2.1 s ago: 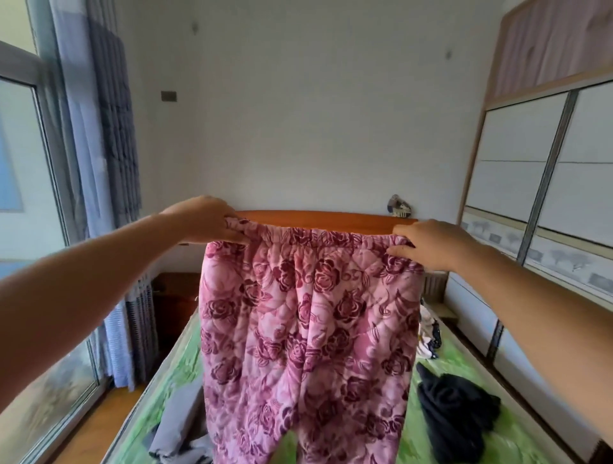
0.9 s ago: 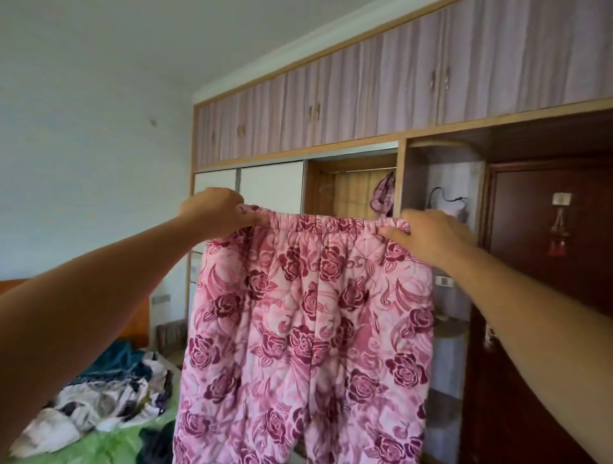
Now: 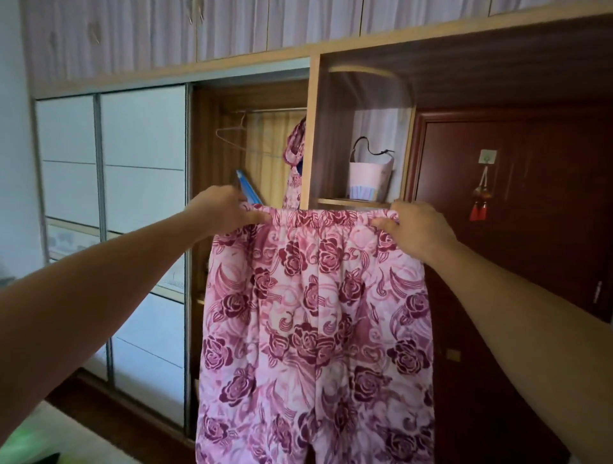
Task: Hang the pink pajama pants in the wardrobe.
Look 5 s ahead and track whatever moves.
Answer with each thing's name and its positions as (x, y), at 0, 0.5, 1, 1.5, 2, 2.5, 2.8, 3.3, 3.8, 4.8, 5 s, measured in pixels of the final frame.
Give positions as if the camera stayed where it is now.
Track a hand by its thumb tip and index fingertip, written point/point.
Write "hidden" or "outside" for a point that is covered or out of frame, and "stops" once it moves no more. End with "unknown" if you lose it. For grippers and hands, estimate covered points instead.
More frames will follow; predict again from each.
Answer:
pink floral pajama pants: (311, 340) (284, 280) (263, 270) (240, 248) (236, 227) (243, 218) (241, 212) (239, 236) (241, 244) (229, 216) (229, 216)
left hand: (276, 216)/(242, 222) (255, 208)/(233, 212) (225, 210)/(210, 218) (217, 193)/(204, 199) (226, 192)/(214, 195) (235, 182)/(227, 185) (237, 176)/(231, 177) (238, 215)/(233, 219) (234, 228)/(234, 228) (231, 143)/(231, 137) (226, 138)/(224, 129)
right hand: (372, 218)/(388, 213) (314, 209)/(322, 209) (273, 206)/(281, 207) (257, 191)/(262, 193) (260, 190)/(267, 192) (270, 186)/(277, 187) (272, 180)/(278, 183) (264, 216)/(267, 222) (261, 230)/(263, 233) (259, 166)/(264, 168) (260, 166)/(264, 167)

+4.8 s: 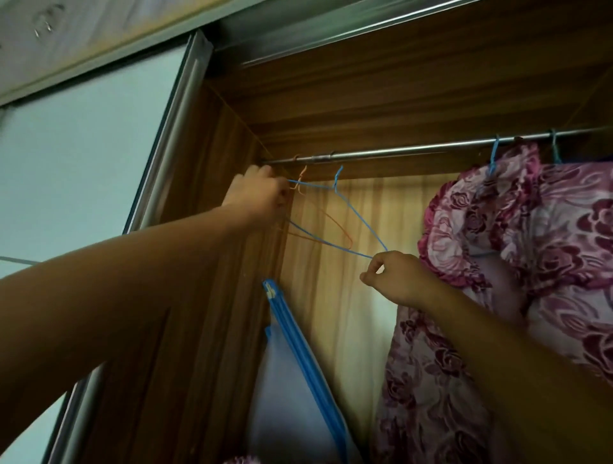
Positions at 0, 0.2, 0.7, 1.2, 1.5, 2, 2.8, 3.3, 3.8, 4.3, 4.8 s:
pink floral pajama pants: (241, 460) (241, 460) (241, 460) (241, 460) (241, 460) (241, 460) outside outside outside outside outside
blue wire hanger: (332, 216) (331, 215) (341, 206) (365, 297) (351, 354) (283, 401) (285, 403) (305, 421) (326, 384) (360, 402) (329, 375)
left hand: (285, 205)/(284, 191) (269, 194)/(265, 175) (301, 162)/(297, 161) (320, 204)/(323, 213) (300, 245)/(300, 254) (294, 364)/(285, 368) (276, 390)/(278, 394) (291, 423)/(294, 419) outside/(291, 434) (263, 415)/(245, 395) (271, 378)/(265, 377)
right hand: (360, 274)/(372, 280) (362, 274)/(370, 277) (381, 292)/(389, 297) (383, 312)/(401, 326) (380, 305)/(372, 328) (325, 349)/(318, 379) (340, 417)/(346, 439) (322, 459)/(339, 430) (348, 423)/(363, 405) (378, 432)/(393, 409) (382, 434)/(398, 420)

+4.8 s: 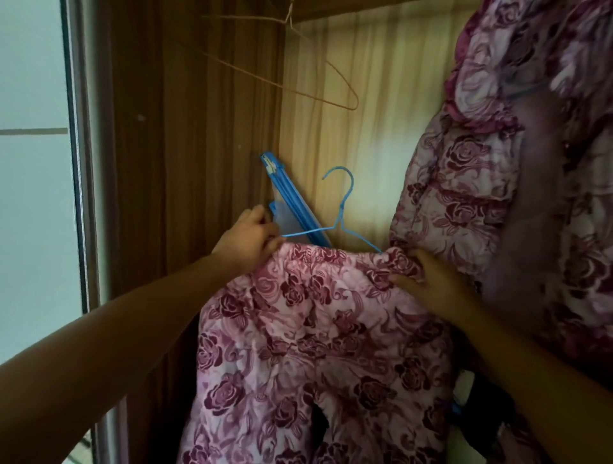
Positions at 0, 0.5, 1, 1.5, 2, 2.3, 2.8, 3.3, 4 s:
pink floral pajama pants: (321, 359) (316, 289) (349, 221) (446, 176) (525, 138) (506, 159) (476, 182) (411, 212) (413, 248)
blue wire hanger: (337, 234) (321, 187) (363, 93) (442, 7) outside outside outside outside hidden
left hand: (281, 241)/(275, 241) (282, 204)/(270, 206) (301, 132)/(288, 152) (381, 65)/(368, 81) (455, 21)/(417, 11) (447, 68)/(427, 54) (451, 94)/(435, 68) (364, 246)/(339, 208) (356, 316)/(362, 288)
right hand: (387, 277)/(401, 266) (392, 207)/(402, 205) (447, 98)/(468, 101) outside outside outside outside (466, 204)/(483, 149) (449, 342)/(449, 290)

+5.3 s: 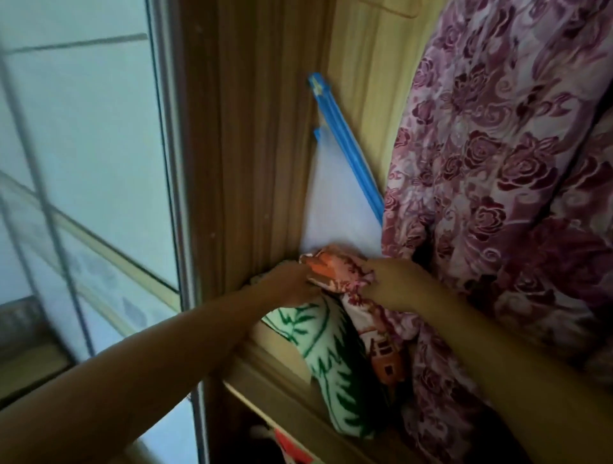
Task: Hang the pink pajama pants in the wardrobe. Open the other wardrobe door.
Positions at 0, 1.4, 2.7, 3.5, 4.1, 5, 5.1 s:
pink floral pajama pants: (460, 220) (432, 140) (432, 140) hidden hidden hidden hidden
white sliding wardrobe door with tree band: (101, 191) (124, 210) (305, 225) (372, 271) (325, 297) stops
left hand: (317, 287)/(314, 279) (216, 301)/(215, 294) (424, 460)/(495, 445) outside outside (135, 392)/(139, 375) (110, 384)/(114, 369)
right hand: (355, 288)/(353, 275) (207, 188)/(235, 179) (463, 379)/(497, 275) outside outside (189, 423)/(213, 401) (170, 411)/(196, 394)

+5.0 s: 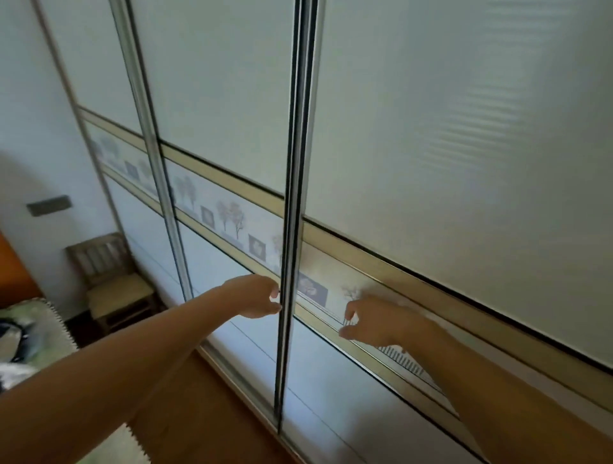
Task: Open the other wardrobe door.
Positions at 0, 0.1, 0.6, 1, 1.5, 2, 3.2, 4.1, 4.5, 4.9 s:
second white sliding wardrobe door with tree band: (225, 201) (225, 201) (225, 201) (225, 201) (225, 201) (225, 201) (227, 161) (192, 152) (184, 152) (182, 148)
left hand: (281, 304)/(275, 293) (258, 296)/(252, 286) (217, 292)/(209, 285) (195, 260)/(190, 253) (195, 228)/(200, 224) (222, 220)/(236, 211) (221, 92)/(227, 68) (203, 64)/(201, 29) (187, 61)/(181, 28) (177, 60)/(170, 29)
right hand: (338, 330)/(346, 316) (316, 320)/(328, 311) (268, 301)/(275, 292) (233, 263)/(243, 257) (221, 232)/(235, 228) (241, 224)/(258, 209) (253, 183)/(269, 188) (200, 159)/(213, 166) (187, 153)/(202, 159) (178, 150)/(194, 156)

